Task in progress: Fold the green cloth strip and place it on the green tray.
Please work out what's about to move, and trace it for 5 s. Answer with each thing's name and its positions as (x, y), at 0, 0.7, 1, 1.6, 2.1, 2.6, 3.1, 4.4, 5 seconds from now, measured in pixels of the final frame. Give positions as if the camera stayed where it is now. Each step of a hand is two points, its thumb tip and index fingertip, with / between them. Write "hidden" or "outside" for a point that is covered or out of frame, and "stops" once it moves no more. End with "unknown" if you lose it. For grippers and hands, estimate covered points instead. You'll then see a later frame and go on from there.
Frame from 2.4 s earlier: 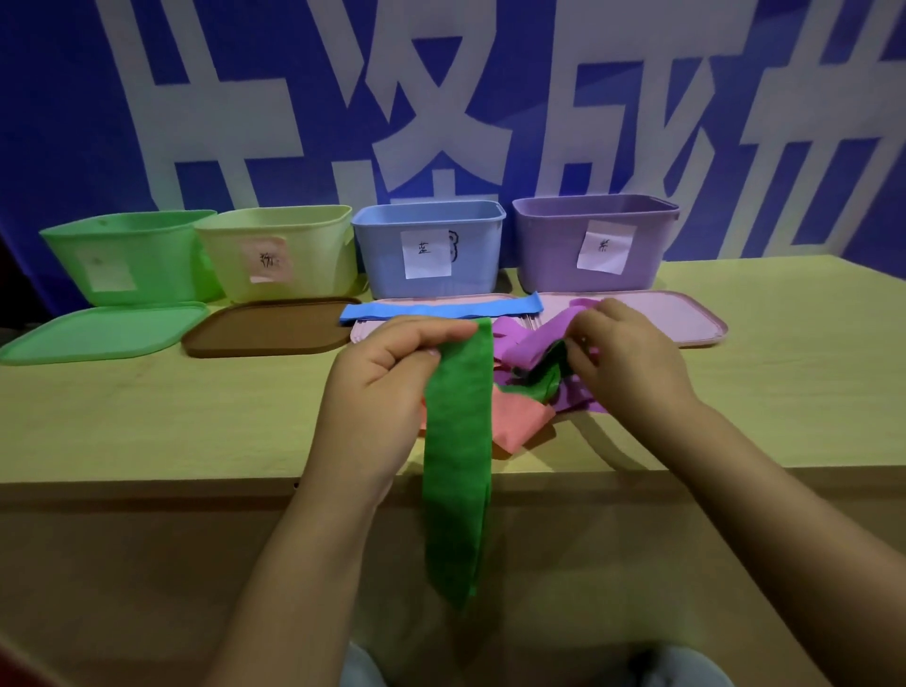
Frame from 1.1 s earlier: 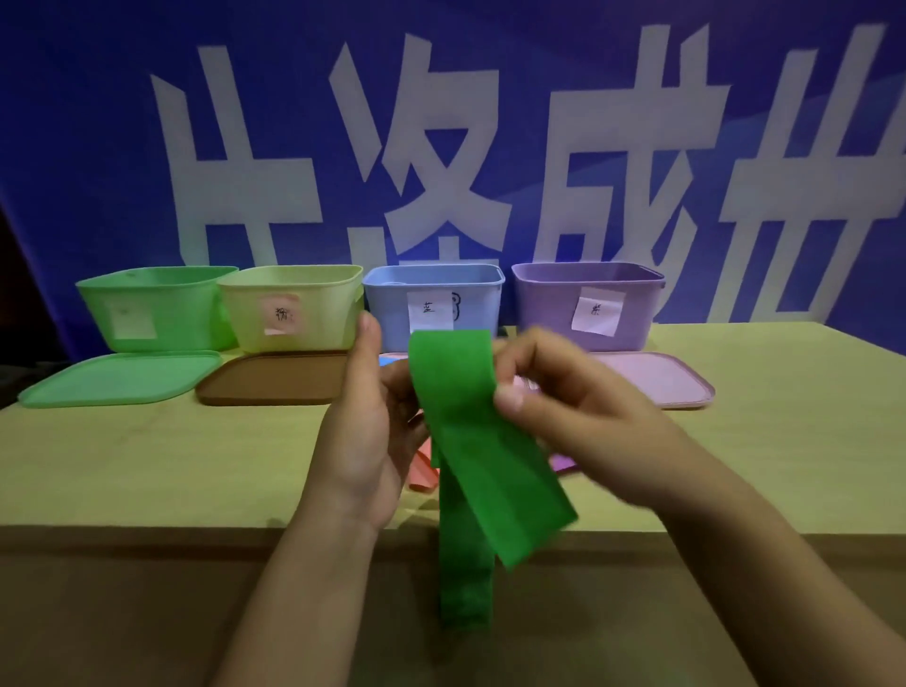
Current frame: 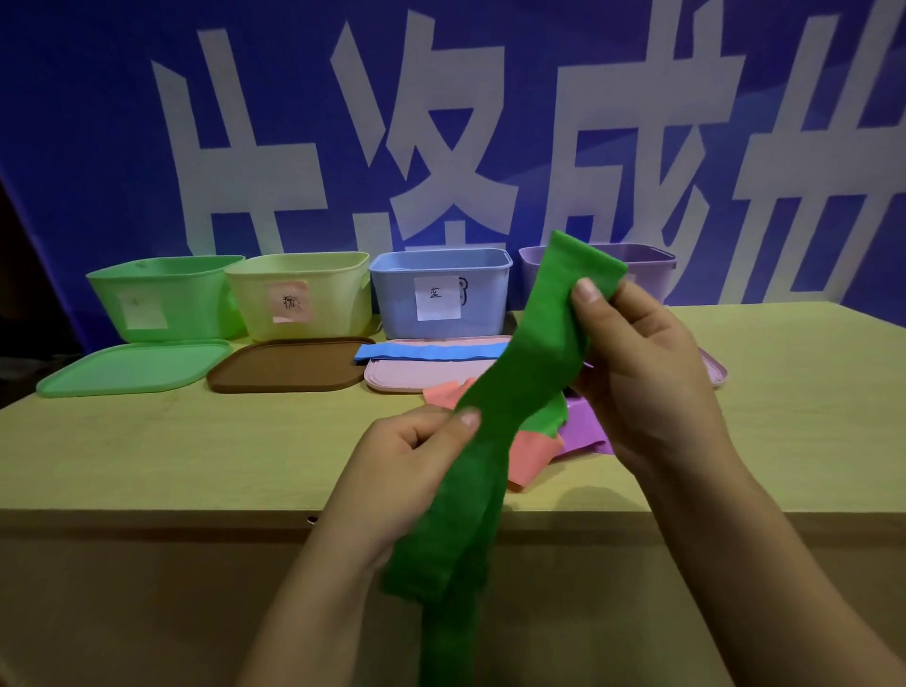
green cloth strip: (453, 623) (477, 533) (506, 519) (496, 522) (475, 546) (433, 477) (418, 467) (441, 467) (408, 472)
green cloth strip: (503, 404) (494, 499) (508, 520) (498, 523) (475, 547) (432, 477) (418, 466) (440, 467) (408, 471)
left hand: (495, 404)/(468, 447) (476, 407)/(492, 369) (459, 399)/(500, 367) (474, 415)/(497, 391) (486, 412)/(473, 384) (408, 313)/(413, 294) (407, 321)/(406, 302) (428, 297)/(423, 285) (392, 296)/(358, 256)
right hand: (575, 291)/(550, 277) (512, 407)/(500, 416) (516, 413)/(509, 423) (500, 424)/(512, 419) (488, 436)/(511, 437) (458, 513)/(450, 512) (465, 507)/(475, 494) (469, 498)/(496, 526) (437, 563)/(410, 560)

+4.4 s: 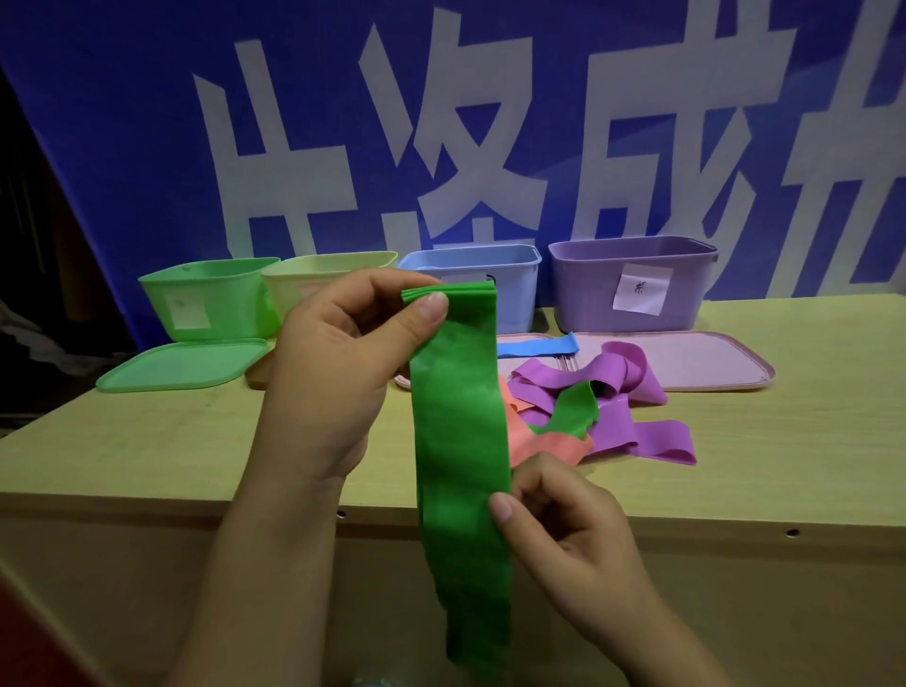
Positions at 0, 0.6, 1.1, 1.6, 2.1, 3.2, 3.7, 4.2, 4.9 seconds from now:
green cloth strip: (462, 467) (430, 472) (459, 510) (476, 512) (486, 497) (528, 614) (495, 534) (514, 564) (535, 544)
green cloth strip: (462, 467) (430, 472) (459, 510) (476, 512) (486, 497) hidden hidden hidden hidden
green cloth strip: (572, 411) (572, 411) (572, 411) (566, 413) (555, 339) (524, 439) (509, 506) (524, 492) (539, 544)
left hand: (447, 297)/(443, 285) (412, 297)/(378, 258) (445, 385)/(471, 363) (456, 407)/(489, 403) (457, 398)/(486, 382) (454, 310)/(513, 320) (531, 395)/(543, 417) (545, 425)/(566, 419) (503, 416)/(530, 390)
right hand: (491, 499)/(518, 529) (461, 562)/(434, 559) (568, 441)/(545, 443) (578, 396)/(585, 383) (590, 299)/(572, 289) (555, 404)/(516, 312) (591, 356)/(555, 425) (574, 377)/(543, 360) (546, 416)/(552, 407)

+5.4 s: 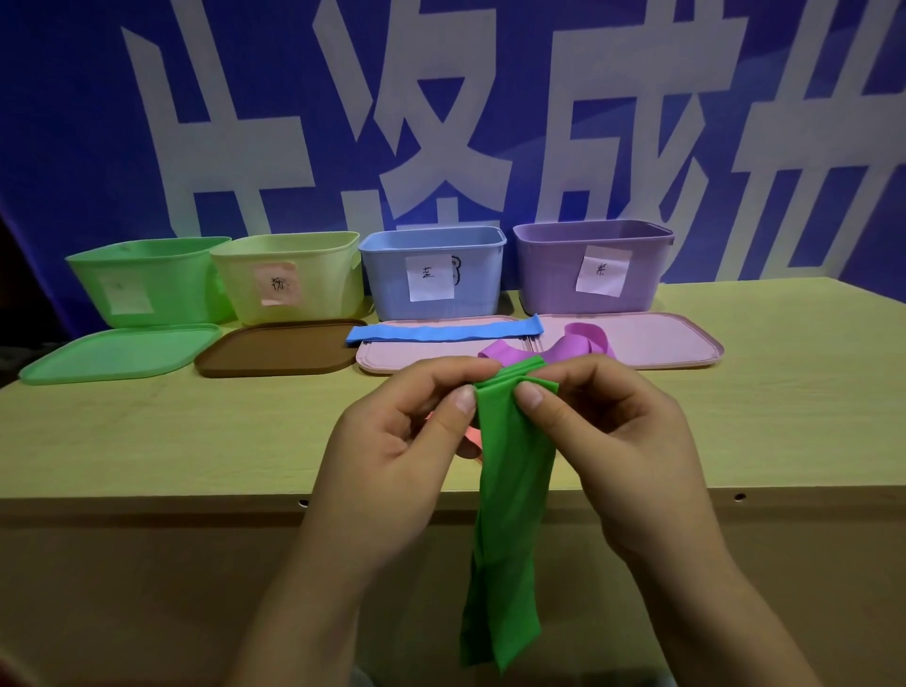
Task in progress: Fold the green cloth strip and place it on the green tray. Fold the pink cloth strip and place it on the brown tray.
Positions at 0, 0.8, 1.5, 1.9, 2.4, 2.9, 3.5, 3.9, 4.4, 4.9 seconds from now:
green cloth strip: (507, 510) (498, 533) (412, 457) (392, 435) (298, 377) (149, 329) (96, 320) (131, 350) (123, 345) (122, 351)
green cloth strip: (510, 510) (498, 534) (412, 457) (393, 435) (302, 377) (154, 328) (100, 320) (133, 349) (127, 347) hidden
left hand: (468, 391)/(508, 367) (474, 421)/(485, 368) (397, 279)/(394, 244) (382, 245)/(409, 207) (184, 181)/(186, 142) outside outside (32, 359)/(29, 350) (56, 321)/(41, 310) (282, 334)/(271, 298)
right hand: (523, 397)/(517, 383) (498, 420)/(549, 405) (424, 522)/(456, 504) (390, 483)/(363, 436) (378, 507)/(357, 504) (266, 328)/(264, 317) (199, 308)/(190, 304) (210, 328)/(209, 331) (195, 322)/(200, 313) (327, 331)/(335, 311)

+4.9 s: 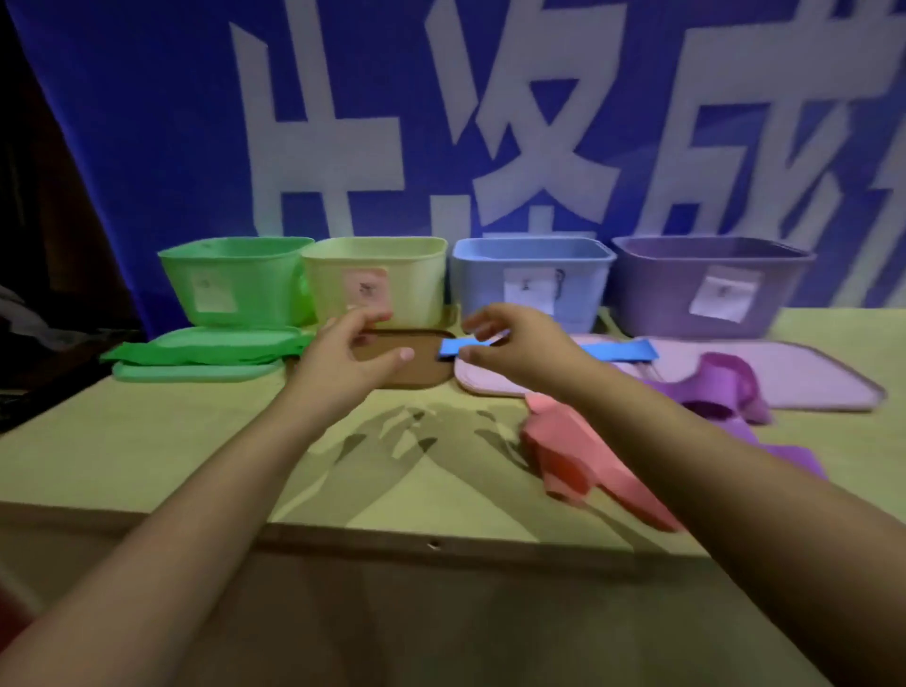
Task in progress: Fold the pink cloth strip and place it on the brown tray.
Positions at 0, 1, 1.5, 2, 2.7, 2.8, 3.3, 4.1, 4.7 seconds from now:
pink cloth strip: (555, 432) (532, 341) (537, 281) (583, 257) (584, 436) (584, 477) (594, 451) (512, 512) (542, 496)
pink cloth strip: (616, 479) (620, 459) (655, 443) (694, 482) stops
left hand: (410, 351)/(396, 311) (552, 311)/(586, 291) (569, 201)/(599, 172) (635, 193)/(712, 145) (714, 448)/(714, 312) (736, 414)/(698, 335) (731, 350)/(770, 351) (552, 374)/(570, 356) (556, 409)/(620, 393)
right hand: (457, 351)/(460, 328) (645, 449)/(612, 424) (657, 422)/(651, 400) (805, 242)/(687, 309) (753, 350)/(808, 290) (747, 364)/(788, 303) (659, 466)/(664, 466) outside/(576, 668) (678, 445)/(670, 454)

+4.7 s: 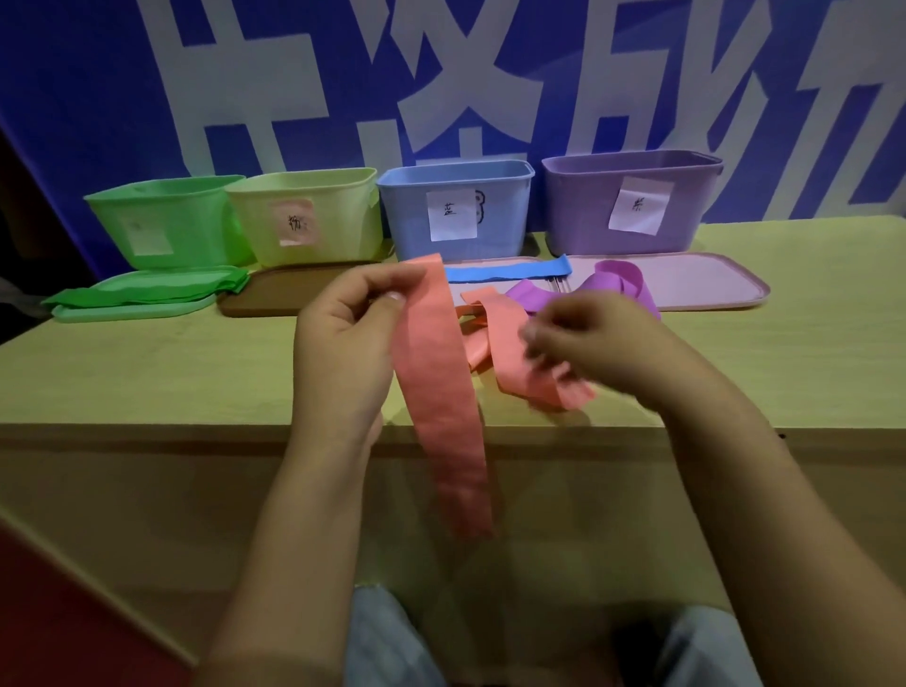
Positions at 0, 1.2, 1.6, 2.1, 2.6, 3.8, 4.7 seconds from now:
pink cloth strip: (442, 397) (513, 489) (501, 460) (485, 477) (483, 432) (518, 474) (493, 434)
pink cloth strip: (524, 361) (514, 356) (505, 417) (532, 405) (540, 422) (543, 467) (493, 433)
left hand: (394, 297)/(426, 271) (432, 229)/(488, 256) (512, 320)/(536, 334) (542, 379)/(513, 402) (470, 343)/(484, 295) (520, 338)/(550, 312) (524, 296)/(542, 264)
right hand: (519, 329)/(520, 340) (525, 327)/(493, 265) (585, 296)/(529, 387) (568, 263)/(561, 261) (537, 342)/(534, 318) (544, 338)/(563, 325) (475, 457)/(480, 462)

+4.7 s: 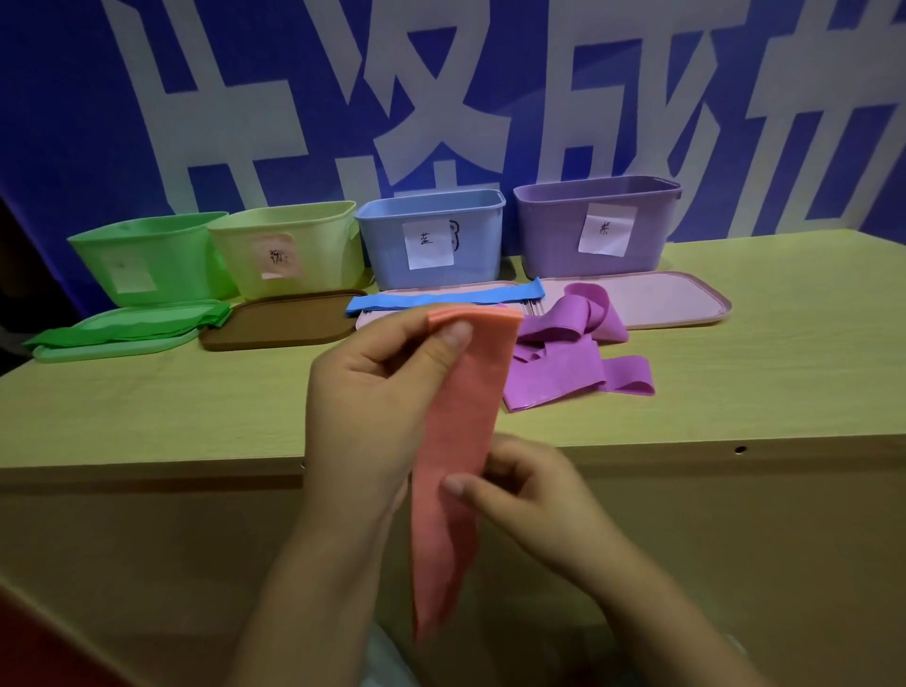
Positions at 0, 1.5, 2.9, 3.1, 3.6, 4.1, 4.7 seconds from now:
pink cloth strip: (453, 460) (368, 437) (411, 493) (411, 519) (435, 525) (448, 492) (482, 484)
pink cloth strip: (453, 460) (368, 437) hidden hidden hidden hidden hidden
pink cloth strip: hidden (440, 373) (435, 412) (443, 426) (463, 439) (487, 461) (491, 475)
left hand: (470, 330)/(483, 302) (334, 348)/(339, 320) (425, 354)/(441, 358) (448, 367)/(460, 369) (446, 358)/(470, 363) (440, 368)/(434, 325) (457, 360)/(470, 342)
right hand: (443, 483)/(449, 487) (444, 328)/(457, 330) (478, 335)/(449, 308) (479, 301)/(475, 292) (495, 299)/(515, 254) (468, 355)/(485, 281) (478, 354)/(502, 302)

